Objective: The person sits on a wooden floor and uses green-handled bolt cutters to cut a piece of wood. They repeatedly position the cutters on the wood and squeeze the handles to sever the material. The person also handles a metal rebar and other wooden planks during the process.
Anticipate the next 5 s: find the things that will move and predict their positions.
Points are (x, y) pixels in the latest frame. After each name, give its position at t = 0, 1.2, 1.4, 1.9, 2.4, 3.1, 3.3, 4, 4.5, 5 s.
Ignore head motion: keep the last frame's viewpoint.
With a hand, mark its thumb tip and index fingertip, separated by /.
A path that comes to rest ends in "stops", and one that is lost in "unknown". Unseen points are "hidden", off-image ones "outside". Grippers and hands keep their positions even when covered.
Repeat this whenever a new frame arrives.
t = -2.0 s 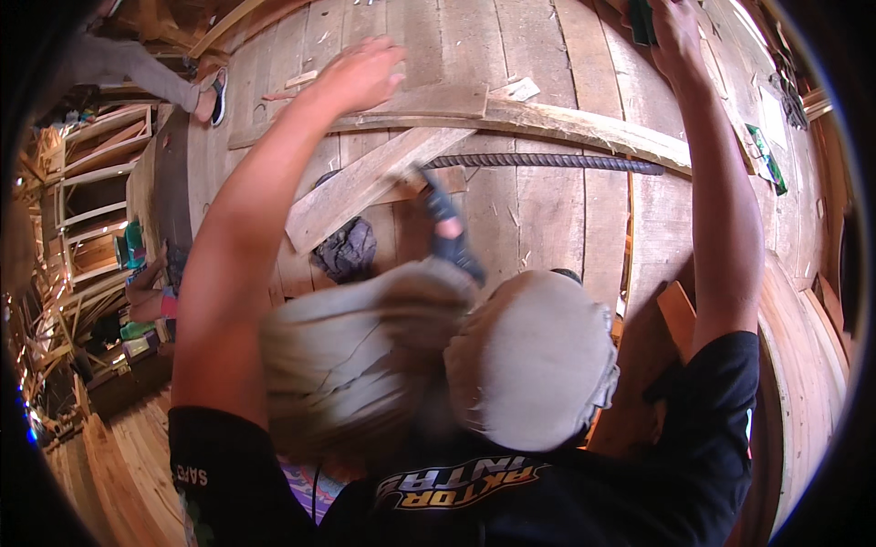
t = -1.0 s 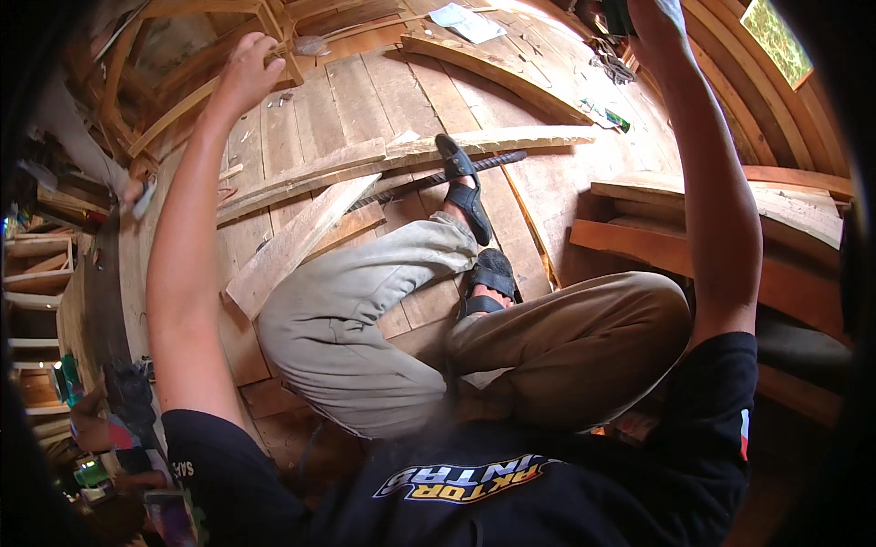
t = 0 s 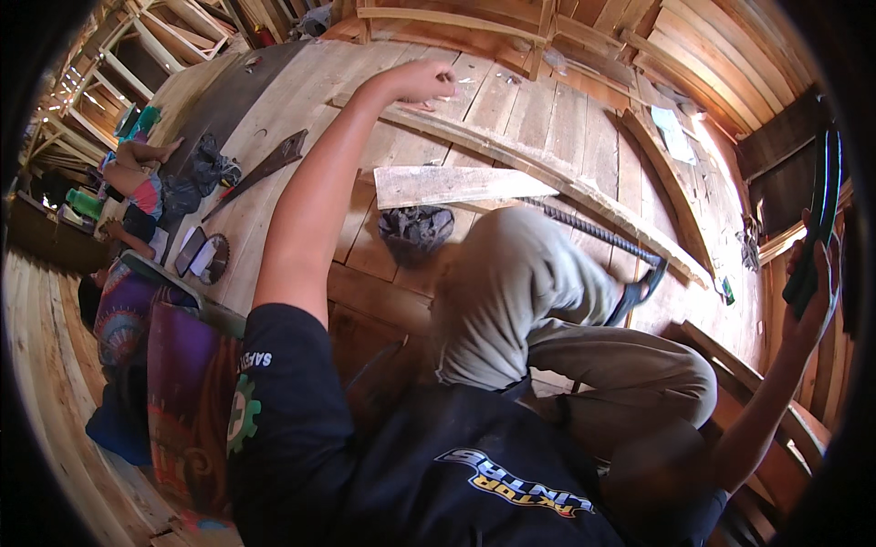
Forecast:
green-handled pincers: (821, 205) (667, 246) (659, 251) (664, 250) (667, 256) (664, 253) (661, 251) (666, 253) (669, 246) (671, 180)
short wooden beam: (479, 206) (479, 206) (479, 206) (464, 227) (534, 172) (483, 91) (516, 111) (500, 154) (515, 143) (582, 146)
left hand: (459, 94)/(453, 86) (475, 170)/(471, 156) (518, 223)/(520, 206) (520, 252)/(526, 245) (538, 184)/(547, 161) (501, 27)/(493, 3) (503, 25)/(511, 9) (474, 50)/(476, 46) (489, 56)/(503, 55) (576, 106)/(598, 121)
right hand: (820, 243)/(821, 219) (670, 231)/(666, 228) (663, 237)/(660, 239) (666, 237)/(666, 239) (671, 242)/(669, 245) (667, 239)/(665, 243) (665, 239)/(663, 242) (670, 239)/(668, 242) (665, 232)/(663, 232) (659, 200)/(656, 191)

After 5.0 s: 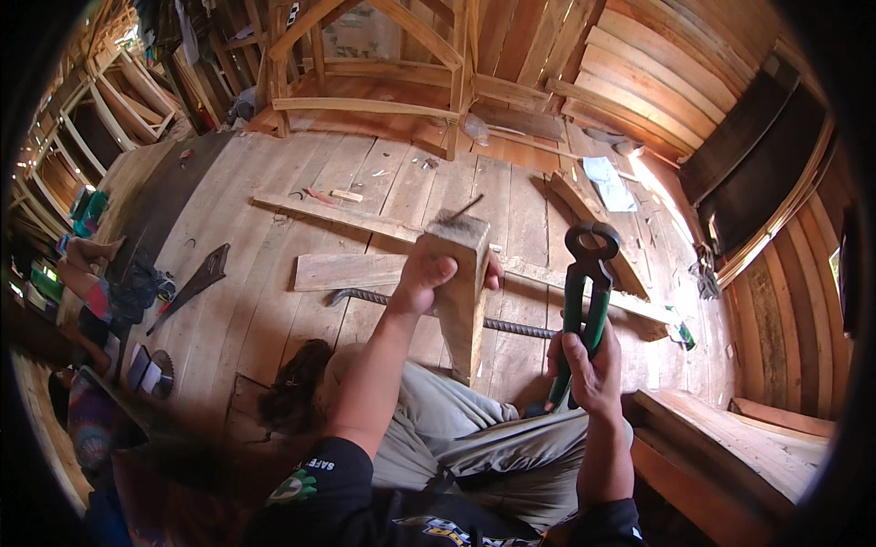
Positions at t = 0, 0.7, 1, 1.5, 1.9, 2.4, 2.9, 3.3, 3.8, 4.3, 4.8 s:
green-handled pincers: (586, 301) (575, 258) (531, 281) (559, 285) (536, 286) (569, 277) (584, 281) (534, 298) (540, 306) (532, 347) (524, 341)
short wooden beam: (463, 298) (399, 323) (392, 325) (394, 319) (371, 322) (394, 327) (407, 325) (404, 330) (421, 320) (440, 266) (430, 268)
rusty nail: (468, 206) (472, 238) (465, 233) (466, 232) (445, 226) (464, 237) (477, 246) (463, 247) (471, 240) (487, 270) (490, 264)
left hand: (444, 260)/(487, 253) (430, 276)/(485, 270) (422, 270)/(478, 270) (421, 268)/(482, 271) (415, 269)/(472, 261) (434, 277)/(488, 273) (441, 285)/(493, 273) (439, 278)/(486, 273) (460, 288)/(481, 242) (488, 274)/(445, 204) (485, 280)/(438, 212)
right hand: (567, 333)/(568, 314) (564, 316)/(566, 305) (531, 328)/(535, 317) (535, 329)/(540, 320) (521, 333)/(525, 314) (544, 335)/(550, 322) (558, 343)/(568, 319) (528, 355)/(536, 336) (527, 362)/(535, 352) (523, 380)/(524, 361) (524, 386)/(526, 357)

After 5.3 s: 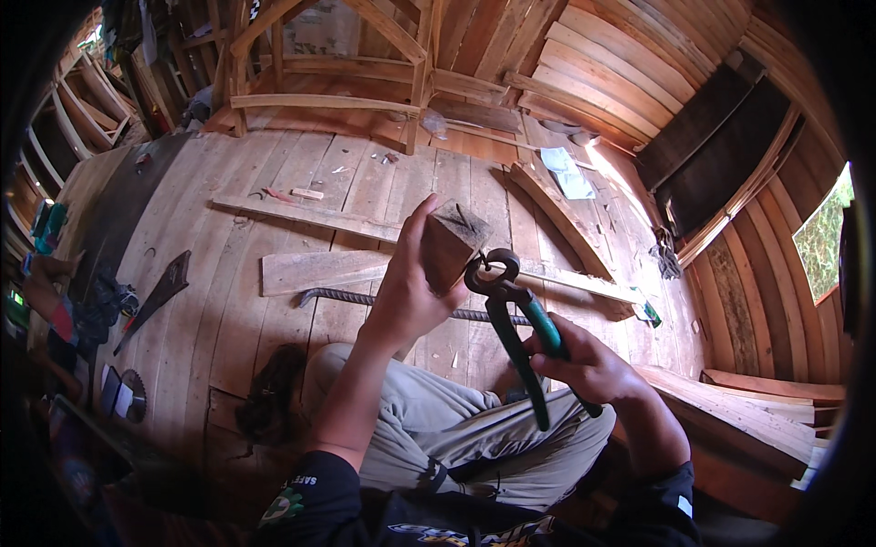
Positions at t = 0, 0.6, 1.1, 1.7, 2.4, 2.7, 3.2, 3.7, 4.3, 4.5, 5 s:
green-handled pincers: (517, 320) (499, 317) (483, 321) (514, 311) (485, 316) (477, 318) (472, 314) (467, 344) (532, 367) (530, 361) (497, 375)
short wooden beam: (446, 257) (430, 272) (421, 281) (437, 268) (417, 275) (416, 281) (407, 278) (373, 265) (297, 320) (349, 331) (400, 338)
rusty nail: (482, 257) (468, 255) (454, 249) (471, 258) (451, 247) (448, 246) (437, 243) (416, 274) hidden hidden hidden
left hand: (461, 283)/(429, 197) (464, 257)/(444, 189) (445, 251)/(427, 186) (462, 261)/(441, 191) (444, 245)/(421, 181) (438, 245)/(417, 180) (423, 242)/(401, 182) (362, 202)/(344, 159) (200, 281)/(189, 291) (257, 304)/(252, 314) (353, 310)/(347, 292)
right hand: (532, 361)/(528, 347) (503, 356)/(514, 343) (482, 362)/(495, 345) (528, 355)/(541, 332) (491, 373)/(495, 326) (466, 371)/(459, 340) (464, 371)/(465, 342) (463, 390)/(462, 368) (517, 376)/(517, 382) (517, 373)/(518, 378) (491, 406)/(487, 390)

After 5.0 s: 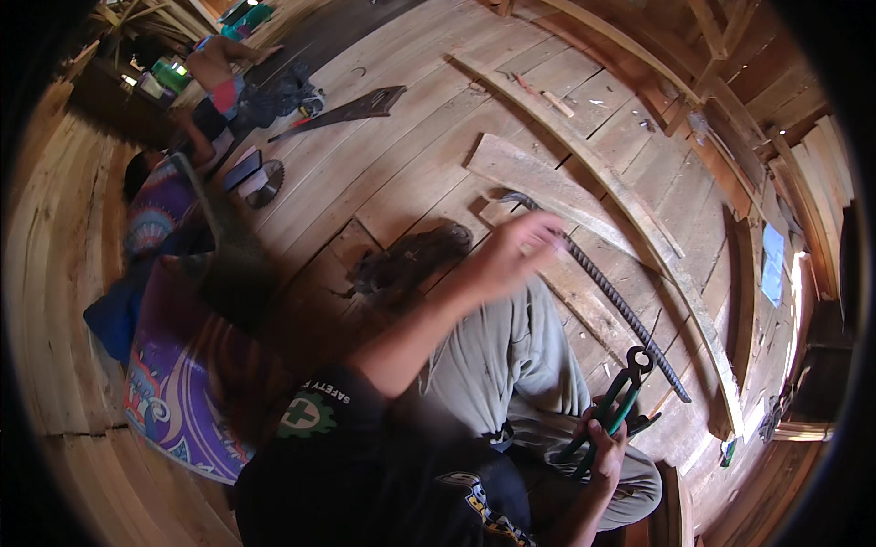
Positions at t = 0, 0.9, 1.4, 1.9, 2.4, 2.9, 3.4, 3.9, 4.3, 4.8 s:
green-handled pincers: (619, 398) (615, 376) (609, 369) (592, 376) (604, 401) (613, 404) (591, 373) (598, 378) (600, 372) (609, 369)
long wooden beam with attached slat: (632, 208) (632, 208) (632, 208) (632, 208) (632, 208) (632, 208) (685, 257) (685, 257) (720, 272) (720, 298)
rusty nail: hidden (586, 321) (576, 299) hidden hidden hidden hidden hidden hidden hidden
left hand: (562, 246)/(563, 223) (582, 301)/(594, 302) (582, 312)/(591, 306) (615, 311)/(617, 313) (585, 247)/(589, 244) (602, 258)/(607, 246) (642, 221)/(620, 225) (628, 216)/(631, 216) (646, 200)/(655, 200) (644, 243)/(655, 233)
right hand: (592, 421)/(598, 402) (612, 410)/(617, 373) (607, 398)/(615, 383) (595, 391)/(593, 383) (584, 378)/(583, 373) (592, 383)/(589, 378) (597, 391)/(593, 379) (598, 394)/(595, 377) (600, 388)/(598, 369) (613, 381)/(615, 358)

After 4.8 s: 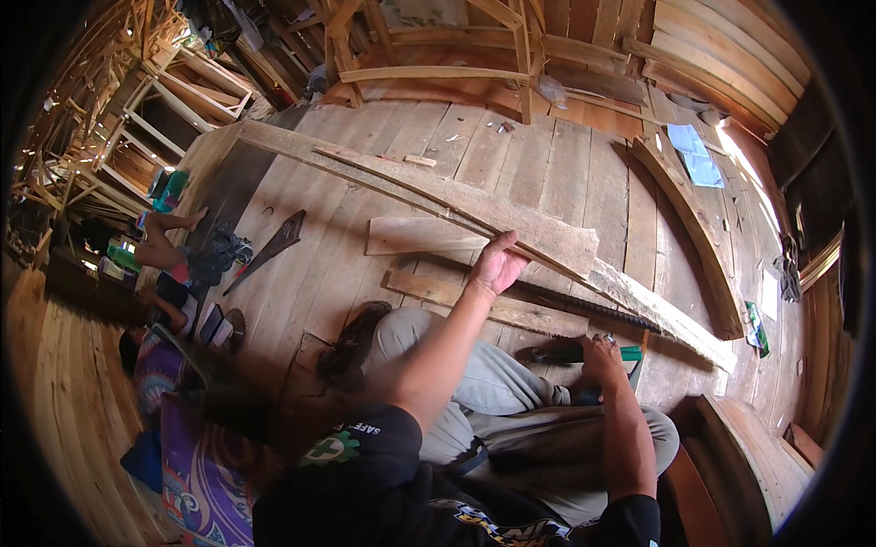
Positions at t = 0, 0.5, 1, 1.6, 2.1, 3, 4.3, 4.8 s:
long wooden beam with attached slat: (527, 239) (535, 247) (534, 248) (518, 236) (519, 246) (556, 281) (518, 299) (509, 298)
left hand: (512, 233)/(527, 218) (512, 231)/(528, 216) (521, 229)/(531, 225) (549, 240)/(549, 235) (561, 268)/(568, 260) (409, 308)/(399, 263) (404, 333)/(400, 320) (398, 330)/(395, 306)
right hand: (589, 360)/(580, 340) (590, 363)/(585, 350) (589, 359)/(585, 343) (581, 321)/(588, 301) (626, 287)/(600, 276) (678, 307)/(668, 281) (654, 293)/(658, 290) (616, 322)/(627, 301)

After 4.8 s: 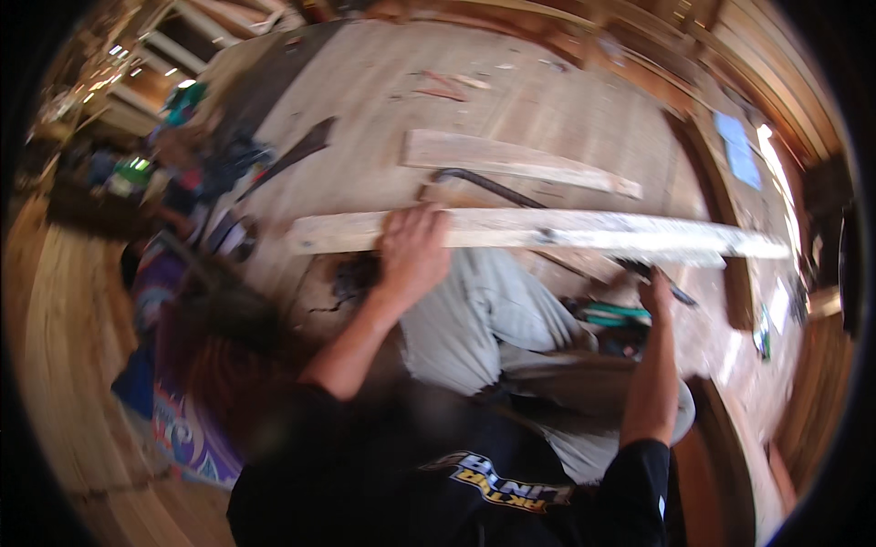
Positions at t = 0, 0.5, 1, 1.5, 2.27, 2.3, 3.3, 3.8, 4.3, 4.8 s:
green-handled pincers: (609, 313) (609, 313) (609, 313) (612, 313) (595, 296) (574, 282) (287, 161) (286, 148) (333, 169) (301, 128)
long wooden beam with attached slat: (554, 230) (524, 231) (554, 228) (547, 227) (580, 191) (583, 191) (564, 198) (547, 200) (554, 206) (539, 198)
left hand: (440, 242)/(444, 214) (455, 252)/(455, 221) (339, 259)/(333, 262) (338, 225)/(350, 210) (493, 171)/(505, 151) (494, 169)/(506, 153) (522, 194)/(525, 172) (514, 198)/(516, 173) (525, 203)/(524, 176) (515, 201)/(517, 180)
right hand: (641, 283)/(653, 265) (635, 284)/(645, 263) (647, 281)/(653, 263) (618, 323)/(623, 298) (653, 328)/(659, 305) (648, 317)/(653, 293) (427, 146)/(426, 119) (426, 139)/(414, 103) (479, 167)/(461, 136) (450, 143)/(431, 102)

